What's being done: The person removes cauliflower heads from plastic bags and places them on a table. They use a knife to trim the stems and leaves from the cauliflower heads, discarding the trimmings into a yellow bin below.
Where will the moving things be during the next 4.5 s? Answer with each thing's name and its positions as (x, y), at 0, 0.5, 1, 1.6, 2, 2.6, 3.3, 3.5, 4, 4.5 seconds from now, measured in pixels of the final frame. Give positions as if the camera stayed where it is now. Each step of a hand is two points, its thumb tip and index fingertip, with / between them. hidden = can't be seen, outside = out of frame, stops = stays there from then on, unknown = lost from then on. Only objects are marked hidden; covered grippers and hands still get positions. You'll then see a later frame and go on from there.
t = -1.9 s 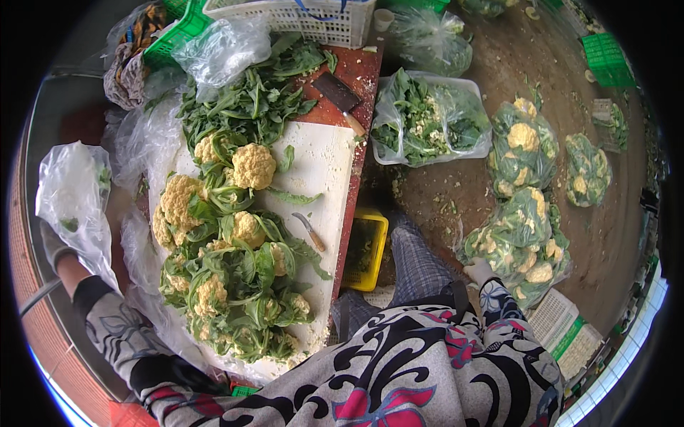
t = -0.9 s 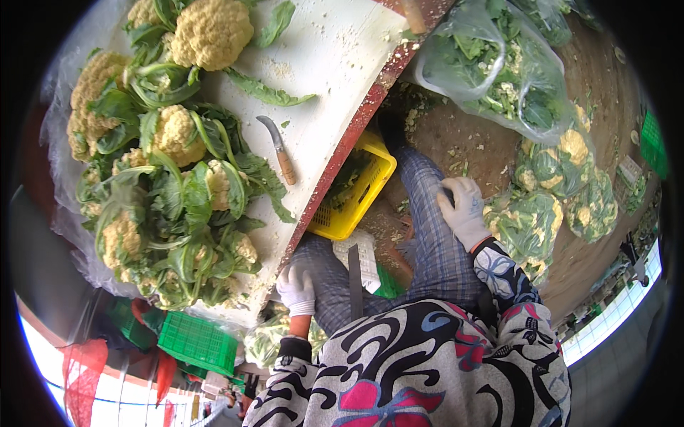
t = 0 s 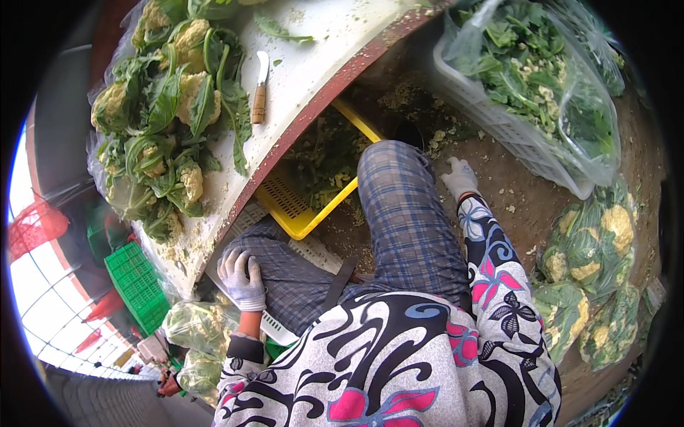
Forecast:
small cauliflower scrap: hidden hidden hidden (468, 162) (500, 185) (477, 197) (487, 186) (499, 190) (498, 200) (536, 170)
left hand: (252, 260)/(246, 254) (248, 258)/(242, 254) (249, 254)/(243, 249) (251, 257)/(244, 252) (254, 250)/(247, 246) (256, 243)/(248, 240) (264, 239)/(256, 237) stops
right hand: (445, 177)/(449, 160) (438, 159)/(437, 146) (443, 152)/(442, 148) (473, 168)/(477, 158) (508, 193)/(500, 168) (478, 172)/(467, 176) (535, 171)/(492, 158) (547, 183)/(507, 163) (509, 208)/(504, 179) (548, 150)/(527, 149)

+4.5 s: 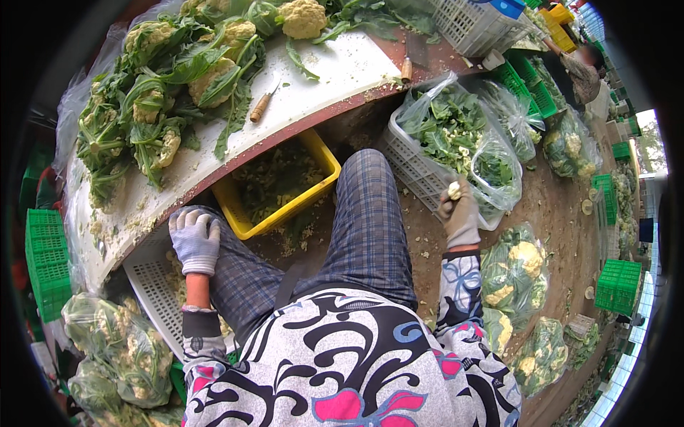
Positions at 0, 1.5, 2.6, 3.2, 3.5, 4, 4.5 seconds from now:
left hand: (215, 222)/(208, 218) (201, 232)/(197, 225) (213, 217)/(206, 212) (295, 237)/(289, 234) (304, 279)/(305, 276) (292, 280)/(291, 276) (299, 304)/(295, 301)
right hand: (463, 176)/(448, 178) (439, 131)/(441, 127) (433, 236)/(434, 230) (439, 165)/(442, 157) (403, 159)/(404, 153) (385, 158)/(385, 151) (296, 118)/(296, 111)

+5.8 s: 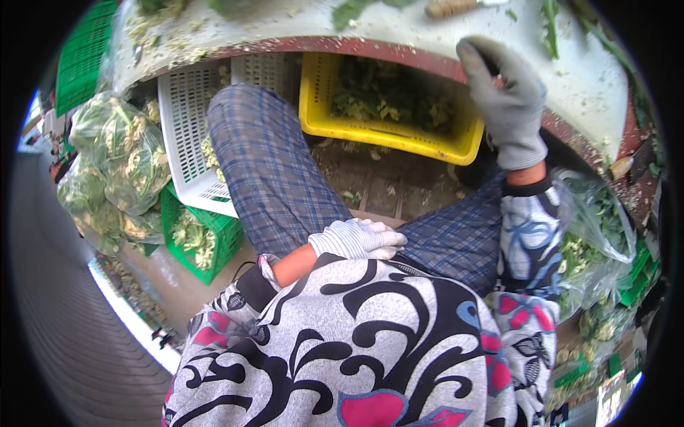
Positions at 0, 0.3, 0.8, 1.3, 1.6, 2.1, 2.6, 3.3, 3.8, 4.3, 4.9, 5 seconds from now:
leafy cauliflower head: outside outside outside outside outside outside outside outside outside outside (156, 17) (150, 17)
small cauliflower floret: hidden (134, 38) (134, 38) (134, 38) (134, 38) (134, 38) (141, 40) (131, 137) hidden hidden hidden hidden
left hand: (390, 253)/(404, 238) (398, 174)/(401, 156) (434, 145)/(429, 111) (347, 58)/(354, 32) (172, 55)/(169, 54) (150, 32)/(135, 30) (150, 40)/(144, 39) (146, 127)/(136, 140) (159, 84)/(140, 89) outside (149, 21)/(144, 8) (151, 17)/(145, 3)
right hand: (468, 54)/(473, 46) (424, 172)/(430, 165) (371, 237)/(384, 232) (388, 196)/(392, 184) (553, 152)/(556, 145) (563, 149)/(567, 147) (562, 150)/(565, 149) (566, 147)/(569, 144) (560, 151)/(565, 150) (545, 158)/(549, 161) (534, 151)/(537, 154) (535, 154)/(539, 157)

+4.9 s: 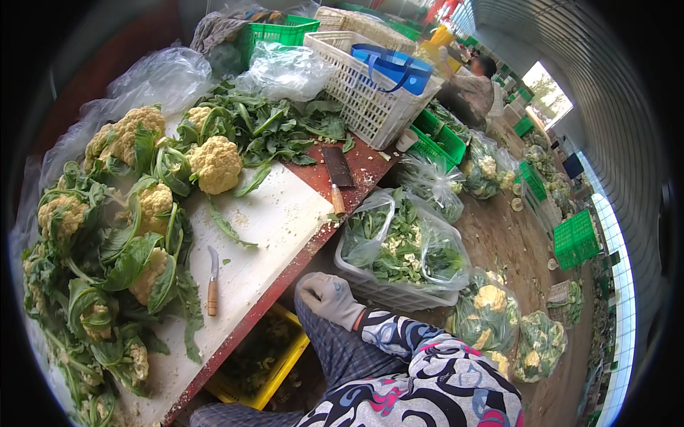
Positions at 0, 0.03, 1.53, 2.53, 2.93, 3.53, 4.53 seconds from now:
small curved knife with wooden handle: (213, 281) (213, 281) hidden (236, 252) (267, 207) stops
cleaver with wooden handle: (337, 173) (337, 173) (337, 173) (337, 173) (337, 173) (345, 180) (231, 222)
leafy cauliflower head: (94, 406) (91, 407) (196, 323) (182, 330) (205, 285) (223, 258) (214, 261)
left hand: (93, 410)/(78, 398) (92, 407)/(77, 394) (193, 339)/(170, 333) (163, 354)/(171, 330) (182, 291)/(179, 294) (211, 260)/(193, 268) (199, 266)/(197, 268)
right hand: (304, 291)/(306, 288) (306, 290)/(309, 288) (321, 283)/(325, 282) (233, 273)/(232, 259) (307, 195)/(315, 180) (335, 183)/(342, 175) (253, 262)/(252, 249)

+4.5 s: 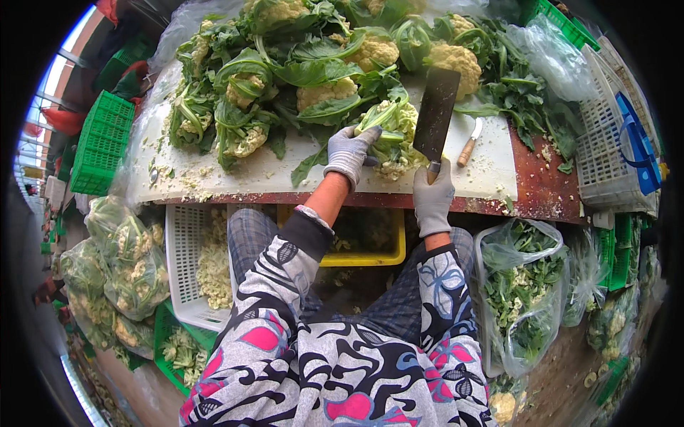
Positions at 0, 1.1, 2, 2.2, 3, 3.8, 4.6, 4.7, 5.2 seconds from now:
cleaver with wooden handle: (436, 120) (405, 142) (387, 146) (407, 140) (378, 148) (369, 212) (371, 195) (370, 193) (393, 201)
leafy cauliflower head: (392, 135) (370, 125) (356, 128) (341, 143) (344, 147) (344, 155) (349, 145) (349, 143) (321, 150)
left hand: (377, 126)/(372, 127) (347, 115)/(346, 121) (330, 122)/(336, 122) (313, 145)/(317, 137) (319, 144)/(321, 139) (332, 157)/(323, 156) (344, 154)/(328, 154) (346, 153)/(331, 154) (307, 152)/(305, 159)
right hand: (423, 166)/(431, 157) (387, 185)/(397, 180) (384, 191)/(389, 186) (395, 178)/(402, 177) (377, 206)/(387, 194) (362, 259)/(371, 251) (377, 234)/(385, 229) (376, 227)/(382, 224) (396, 245)/(403, 239)

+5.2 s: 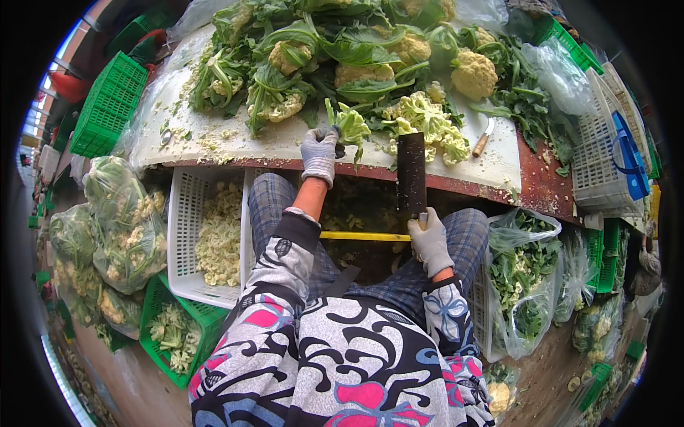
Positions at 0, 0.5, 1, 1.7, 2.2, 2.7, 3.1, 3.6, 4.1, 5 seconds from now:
cleaver with wooden handle: (411, 179) (471, 165) (533, 171) (511, 151) (493, 128) (328, 140) (301, 146) (296, 145) (333, 145) (398, 155)
leafy cauliflower head: (348, 125) (179, 174) hidden hidden hidden hidden hidden hidden hidden hidden
pale cauliflower chunk: hidden hidden hidden hidden (408, 238) (281, 137) (294, 141) (295, 142) (309, 135) hidden
left hand: (335, 125)/(331, 132) (168, 181)/(162, 190) (398, 276)/(402, 265) (397, 282)/(389, 279) (409, 253)/(403, 239) (279, 156)/(263, 146) (279, 150)/(281, 144) (281, 151)/(284, 144) (305, 150)/(288, 126) (218, 210)/(209, 203)
right hand: (411, 220)/(417, 216) (446, 200)/(453, 201) (501, 187)/(505, 190) (489, 179)/(497, 181) (468, 168)/(475, 168) (348, 191)/(353, 180) (331, 180)/(332, 169) (325, 172)/(329, 162) (354, 184)/(358, 173) (398, 201)/(406, 188)

